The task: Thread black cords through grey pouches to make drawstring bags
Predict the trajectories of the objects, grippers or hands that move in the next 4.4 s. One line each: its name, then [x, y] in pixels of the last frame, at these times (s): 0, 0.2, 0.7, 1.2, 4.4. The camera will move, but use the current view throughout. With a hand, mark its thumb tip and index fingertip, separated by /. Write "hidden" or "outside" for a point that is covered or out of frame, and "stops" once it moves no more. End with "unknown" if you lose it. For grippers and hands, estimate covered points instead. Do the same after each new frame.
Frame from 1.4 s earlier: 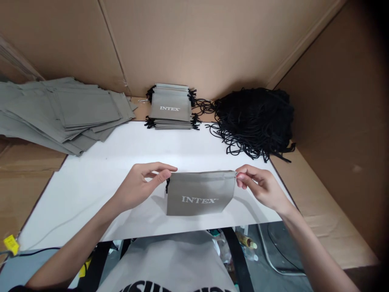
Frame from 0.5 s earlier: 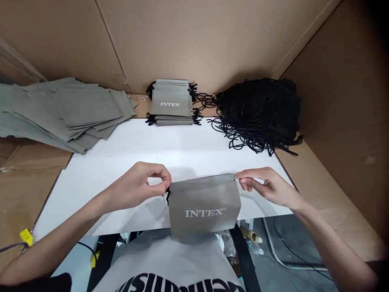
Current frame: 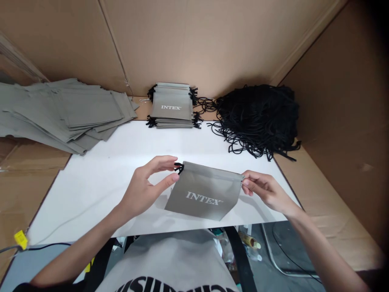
grey INTEX pouch: [204, 192] [202, 190] [206, 198] [205, 199] [194, 264]
black drawstring cord: [179, 168] [179, 164] [179, 172] [178, 180] [135, 242]
thin metal threading needle: [243, 179] [241, 180] [241, 181] [244, 185] [270, 278]
left hand: [179, 175]/[177, 162] [180, 172]/[177, 163] [174, 177]/[174, 168] [181, 171]/[184, 176] [120, 286]/[148, 281]
right hand: [242, 181]/[246, 192] [240, 181]/[243, 191] [240, 182]/[243, 193] [244, 184]/[246, 197] [290, 281]/[276, 285]

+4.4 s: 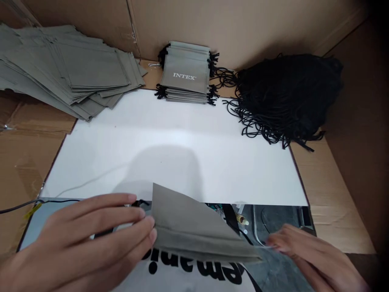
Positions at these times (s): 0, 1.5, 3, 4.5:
grey INTEX pouch: [198, 229] [192, 190] [180, 184] [173, 183]
black drawstring cord: [143, 204] [152, 166] [139, 170] [139, 168]
thin metal threading needle: [265, 247] [245, 184] [226, 174] [220, 173]
left hand: [130, 238]/[157, 238] [168, 159]/[162, 165] [151, 161]/[149, 161] [145, 159]/[141, 163]
right hand: [285, 252]/[270, 253] [251, 187]/[270, 202] [235, 180]/[228, 183] [232, 181]/[226, 184]

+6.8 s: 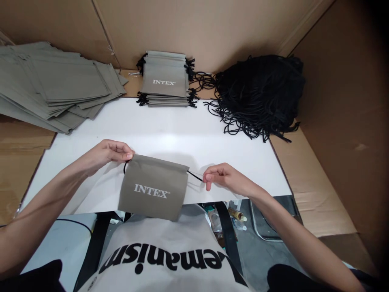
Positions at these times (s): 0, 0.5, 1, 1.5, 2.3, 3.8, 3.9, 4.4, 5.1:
grey INTEX pouch: [153, 187] [152, 178] [151, 169] [148, 167] [146, 167] [155, 173] [155, 173] [150, 151] [157, 161]
black drawstring cord: [196, 176] [189, 164] [192, 160] [196, 159] [200, 149] [131, 150] [129, 145] [192, 134] [199, 142]
thin metal threading needle: hidden [198, 172] [202, 166] [213, 160] [244, 161] [190, 129] stops
left hand: [130, 156]/[127, 158] [142, 148]/[141, 146] [185, 158]/[186, 159] [183, 157]/[186, 158] [183, 156]/[184, 159] [100, 148]/[84, 126] [126, 143]/[123, 128] [123, 131]/[127, 136] [129, 140]/[132, 144]
right hand: [205, 175]/[208, 188] [204, 176]/[205, 185] [207, 171]/[208, 179] [229, 166]/[227, 172] [260, 167]/[265, 175] [164, 153]/[166, 150] [163, 152]/[165, 150] [197, 138]/[197, 144] [209, 139]/[208, 149]

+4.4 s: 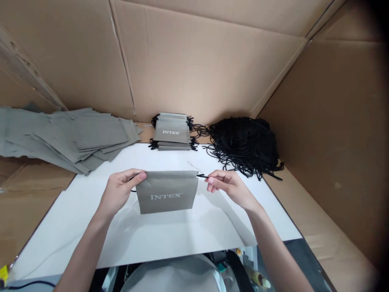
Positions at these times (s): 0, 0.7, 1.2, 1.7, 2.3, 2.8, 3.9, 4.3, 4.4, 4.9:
grey INTEX pouch: [167, 191] [173, 200] [180, 205] [185, 227] [182, 217] [195, 228] [187, 213] [173, 211] [171, 214] [171, 202]
black drawstring cord: [202, 176] [209, 183] hidden hidden [221, 235] [154, 218] [140, 195] [207, 202] [201, 198] [195, 188]
left hand: [149, 174]/[148, 177] [153, 181]/[152, 184] [162, 184]/[162, 180] [147, 213]/[175, 212] [153, 217]/[151, 217] [155, 227]/[166, 209] [120, 195]/[124, 193] [155, 195]/[158, 176] [173, 194]/[176, 183] [171, 186]/[173, 185]
right hand: [207, 180]/[207, 185] [217, 181]/[216, 189] [203, 201]/[197, 194] [212, 212]/[191, 213] [213, 230]/[219, 233] [229, 230]/[243, 240] [215, 206]/[235, 212] [193, 193]/[211, 199] [187, 191]/[200, 198] [190, 182]/[188, 184]

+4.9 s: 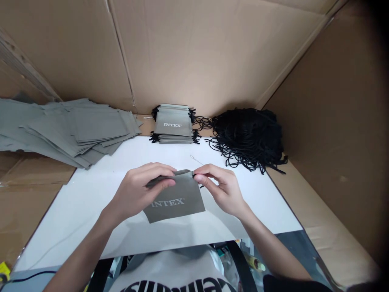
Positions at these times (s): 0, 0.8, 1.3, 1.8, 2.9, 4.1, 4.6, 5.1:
grey INTEX pouch: [175, 197] [177, 199] [166, 197] [181, 193] [181, 192] [200, 217] [207, 219] [212, 222]
black drawstring cord: [200, 183] [211, 178] [209, 180] hidden hidden [172, 189] [181, 192] [178, 190]
left hand: [174, 181]/[177, 180] [148, 192]/[146, 195] [137, 188]/[136, 189] [150, 188]/[151, 188] [155, 184]/[153, 169] [163, 177]/[168, 179] [180, 191]/[180, 196] [152, 196]/[162, 197]
right hand: [195, 177]/[192, 178] [219, 177]/[219, 183] [225, 180]/[226, 186] [209, 195]/[197, 182] [209, 175]/[205, 169] [190, 187]/[202, 197] [188, 195]/[203, 202] [196, 193]/[210, 199]

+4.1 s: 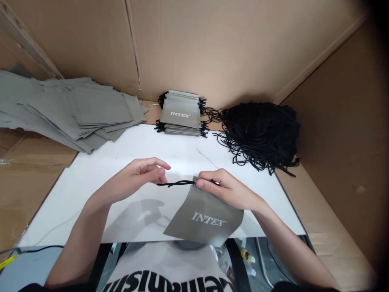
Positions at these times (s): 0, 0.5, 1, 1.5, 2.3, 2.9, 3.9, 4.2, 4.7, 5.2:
grey INTEX pouch: [205, 216] [213, 218] [217, 222] [216, 224] [217, 220] [199, 205] [201, 218] [203, 211] [205, 204] [189, 191]
black drawstring cord: [176, 183] [186, 187] [182, 185] [193, 194] [180, 193] [176, 180] [163, 188] [161, 183] [158, 183] [149, 180]
left hand: [168, 170]/[172, 171] [185, 186]/[185, 191] [155, 189]/[165, 190] [189, 194]/[190, 199] [184, 183]/[186, 189] [177, 182]/[172, 188] [152, 183]/[148, 192] [146, 180]/[142, 188] [143, 178]/[142, 183] [168, 190]/[165, 186]
right hand: [196, 183]/[208, 194] [194, 192]/[208, 199] [202, 190]/[216, 197] [196, 197]/[206, 202] [197, 196]/[205, 201] [216, 199]/[219, 193] [229, 211]/[237, 217] [232, 200]/[237, 205] [232, 195]/[236, 200] [217, 196]/[221, 198]

